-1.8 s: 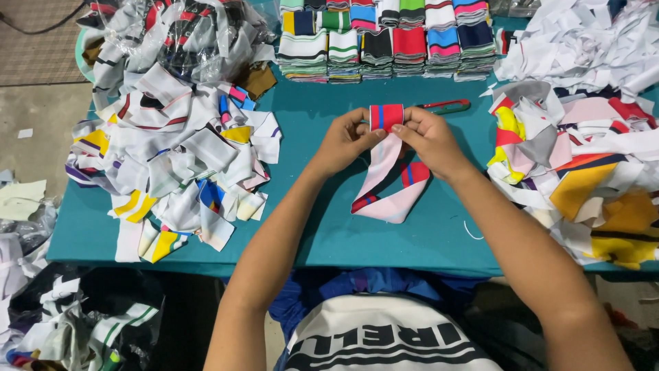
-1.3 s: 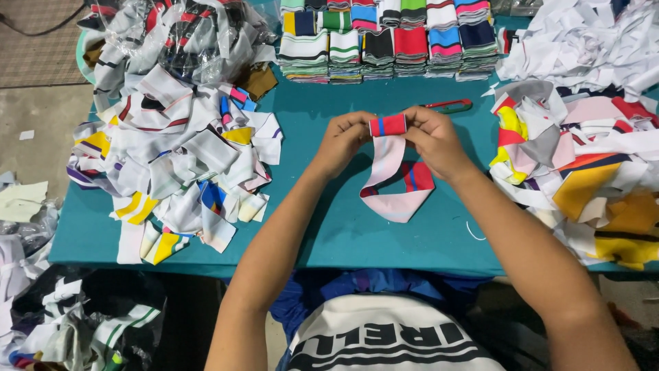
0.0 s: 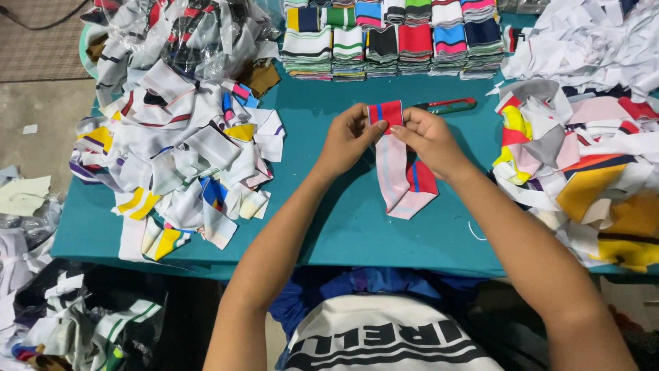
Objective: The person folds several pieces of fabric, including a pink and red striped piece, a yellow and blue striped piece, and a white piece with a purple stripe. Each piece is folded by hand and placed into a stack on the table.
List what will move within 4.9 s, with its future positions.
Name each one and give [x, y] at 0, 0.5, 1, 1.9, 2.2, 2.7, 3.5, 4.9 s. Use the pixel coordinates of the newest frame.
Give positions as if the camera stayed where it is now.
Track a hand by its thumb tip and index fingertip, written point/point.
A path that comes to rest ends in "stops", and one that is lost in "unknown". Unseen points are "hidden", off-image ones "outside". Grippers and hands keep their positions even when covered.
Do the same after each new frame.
left hand: [385, 124]/[381, 125] [385, 122]/[386, 120] [383, 123]/[390, 118] [390, 127]/[385, 108] [383, 116]/[383, 122] [385, 119]/[383, 114] [387, 124]/[384, 117] [391, 122]/[387, 100]

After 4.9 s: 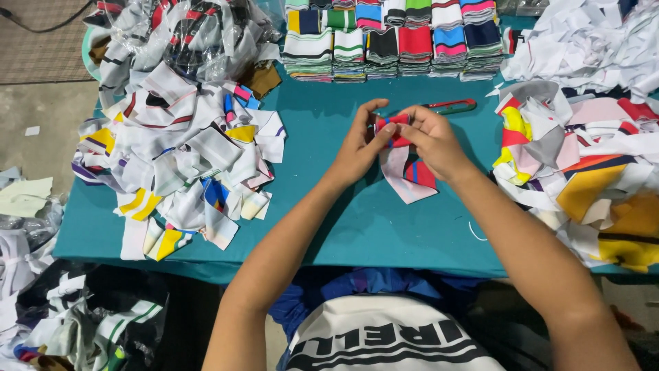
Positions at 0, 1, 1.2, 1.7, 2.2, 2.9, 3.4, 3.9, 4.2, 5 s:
red and pink fabric strip with blue stripe: [396, 158] [393, 147] [394, 143] [394, 147] [399, 150] [387, 153] [385, 146] [384, 147] [383, 148] [385, 140]
left hand: [390, 125]/[386, 102] [388, 128]/[387, 120] [390, 133]/[388, 124] [375, 124]/[386, 122] [391, 134]/[389, 121] [393, 126]/[395, 128] [387, 121]/[386, 118] stops
right hand: [398, 126]/[393, 120] [391, 125]/[389, 118] [391, 124]/[389, 117] [405, 130]/[397, 120] [400, 121]/[397, 115] [398, 120]/[398, 113] [391, 123]/[392, 126] [387, 128]/[384, 131] [389, 126]/[382, 132] [388, 122]/[384, 118]

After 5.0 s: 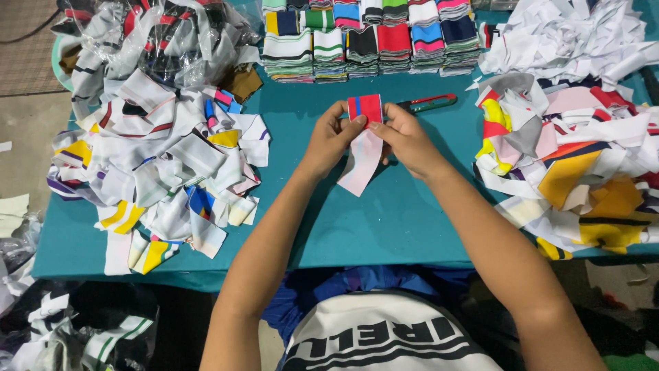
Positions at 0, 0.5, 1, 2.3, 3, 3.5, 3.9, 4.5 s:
red and pink fabric strip with blue stripe: [366, 139] [370, 139] [368, 141] [369, 124] [372, 133] [367, 133] [362, 132] [370, 116]
right hand: [368, 121]/[364, 118] [383, 124]/[374, 114] [365, 118]/[356, 103] [370, 121]/[366, 114] [392, 109]/[377, 110] [363, 129]/[365, 107] [358, 133]/[361, 117] [371, 115]/[370, 115]

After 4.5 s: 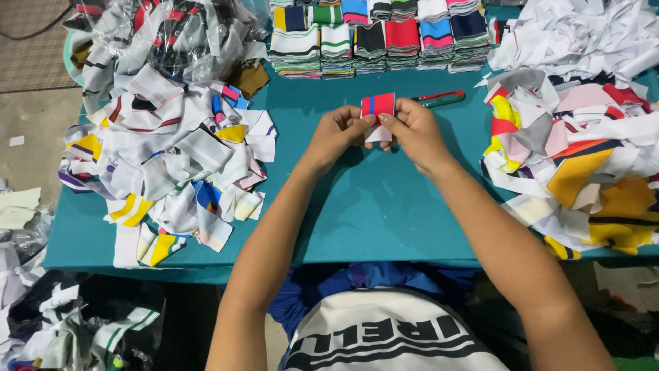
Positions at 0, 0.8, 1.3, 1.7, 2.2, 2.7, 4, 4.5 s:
red and pink fabric strip with blue stripe: [378, 114] [377, 125] [375, 116] [374, 117] [390, 110] [442, 30] [435, 35] [430, 38]
left hand: [376, 119]/[373, 121] [374, 121]/[372, 103] [380, 122]/[376, 115] [373, 124]/[371, 116] [368, 116]/[371, 119] [374, 126]/[376, 133] [375, 131]/[377, 137] [376, 131]/[376, 139]
right hand: [379, 113]/[378, 113] [382, 117]/[379, 105] [381, 118]/[381, 113] [383, 116]/[381, 114] [401, 108]/[400, 103] [459, 21]/[457, 25] [451, 28]/[454, 38] [424, 41]/[428, 31]

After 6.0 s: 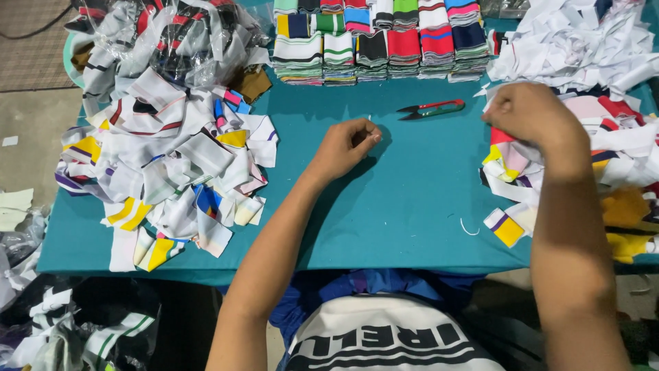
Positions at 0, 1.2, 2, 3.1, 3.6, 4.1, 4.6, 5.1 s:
yellow fabric strip with blue stripe: [500, 157] [448, 136] [366, 116] [393, 137] [419, 129] [403, 132] [387, 148] [370, 137]
left hand: [378, 136]/[379, 141] [399, 158]/[398, 116] [276, 100]/[273, 87] [334, 111]/[328, 119] [347, 115]/[341, 122] [350, 125]/[333, 119] [389, 147]/[391, 123] [358, 120]/[376, 115]
right hand: [484, 117]/[493, 121] [430, 136]/[425, 132] [449, 129]/[438, 119] [444, 148]/[429, 158] [526, 103]/[525, 121] [460, 94]/[464, 109] [404, 100]/[402, 104] [388, 125]/[390, 102]

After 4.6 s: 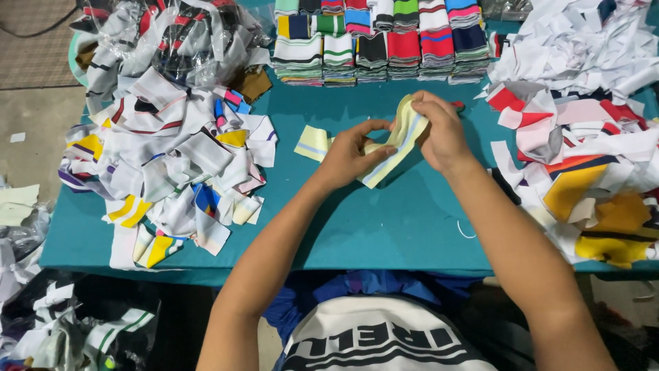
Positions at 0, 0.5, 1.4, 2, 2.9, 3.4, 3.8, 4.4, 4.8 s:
yellow fabric strip with blue stripe: [389, 155] [370, 144] [373, 148] [376, 149] [376, 148] [376, 146] [376, 143] [378, 138] [377, 137]
left hand: [392, 150]/[395, 126] [362, 122]/[380, 118] [379, 127]/[378, 128] [380, 123]/[382, 136] [375, 121]/[379, 132] [380, 125]/[383, 126] [381, 130]/[382, 126] [378, 128]/[378, 124] [369, 126]/[378, 121]
right hand: [409, 103]/[406, 107] [392, 128]/[394, 104] [390, 121]/[383, 128] [391, 120]/[384, 133] [391, 115]/[388, 133] [389, 119]/[383, 130] [390, 118]/[385, 121] [384, 123]/[383, 124] [391, 125]/[387, 121]

